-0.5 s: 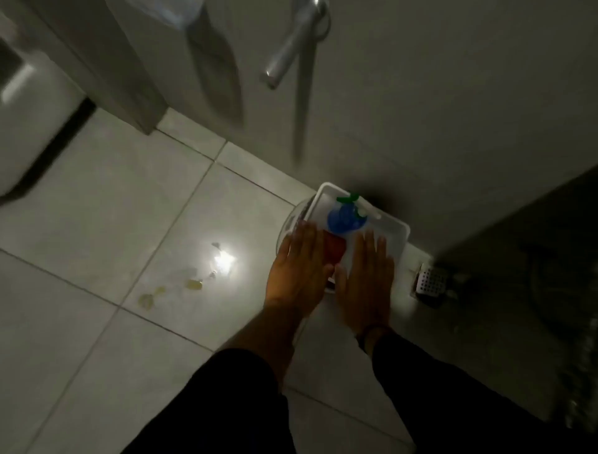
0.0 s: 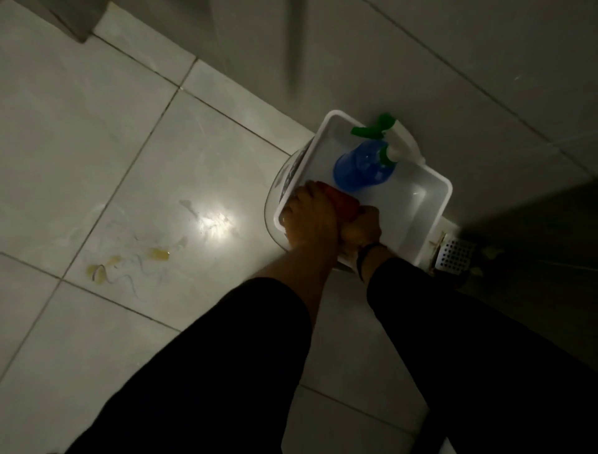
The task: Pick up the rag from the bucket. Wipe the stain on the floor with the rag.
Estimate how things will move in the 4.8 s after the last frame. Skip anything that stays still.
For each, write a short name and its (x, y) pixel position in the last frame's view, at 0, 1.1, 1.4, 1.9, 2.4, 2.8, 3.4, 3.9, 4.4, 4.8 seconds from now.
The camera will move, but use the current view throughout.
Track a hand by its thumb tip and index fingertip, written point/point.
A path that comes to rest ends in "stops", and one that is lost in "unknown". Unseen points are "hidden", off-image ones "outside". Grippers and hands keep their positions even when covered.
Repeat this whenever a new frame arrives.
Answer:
red rag: (338, 205) (127, 250) (117, 221) (125, 299) (135, 309) (126, 304) (189, 270) (191, 239) (151, 216) (114, 241)
left hand: (326, 208)/(308, 190) (96, 329)/(75, 323) (109, 323)/(80, 316) (110, 322)/(81, 315) (109, 323)/(82, 316) (109, 323)/(84, 316) (110, 324)/(82, 316) (111, 325)/(84, 316) stops
right hand: (331, 212)/(337, 215) (122, 243)/(119, 250) (117, 232)/(111, 206) (133, 315)/(108, 296) (143, 315)/(122, 300) (137, 320)/(119, 300) (181, 276)/(190, 248) (183, 247)/(197, 220) (139, 220)/(146, 192) (111, 250)/(104, 221)

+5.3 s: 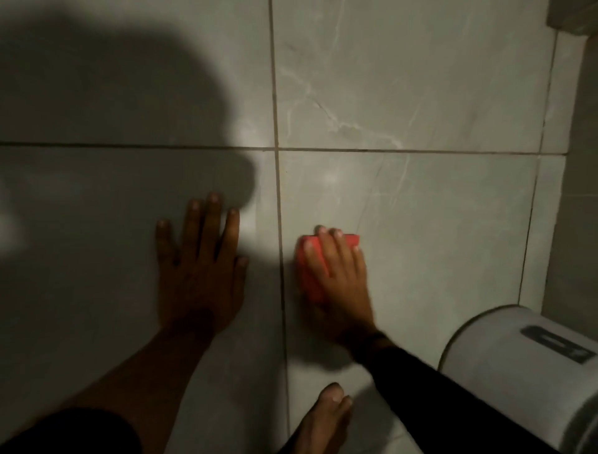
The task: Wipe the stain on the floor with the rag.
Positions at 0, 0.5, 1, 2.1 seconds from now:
red rag: (324, 265) (309, 292) (269, 168) (371, 211)
right hand: (297, 282)/(306, 237) (299, 303)/(303, 262) (249, 180)/(263, 135) (335, 232)/(363, 193)

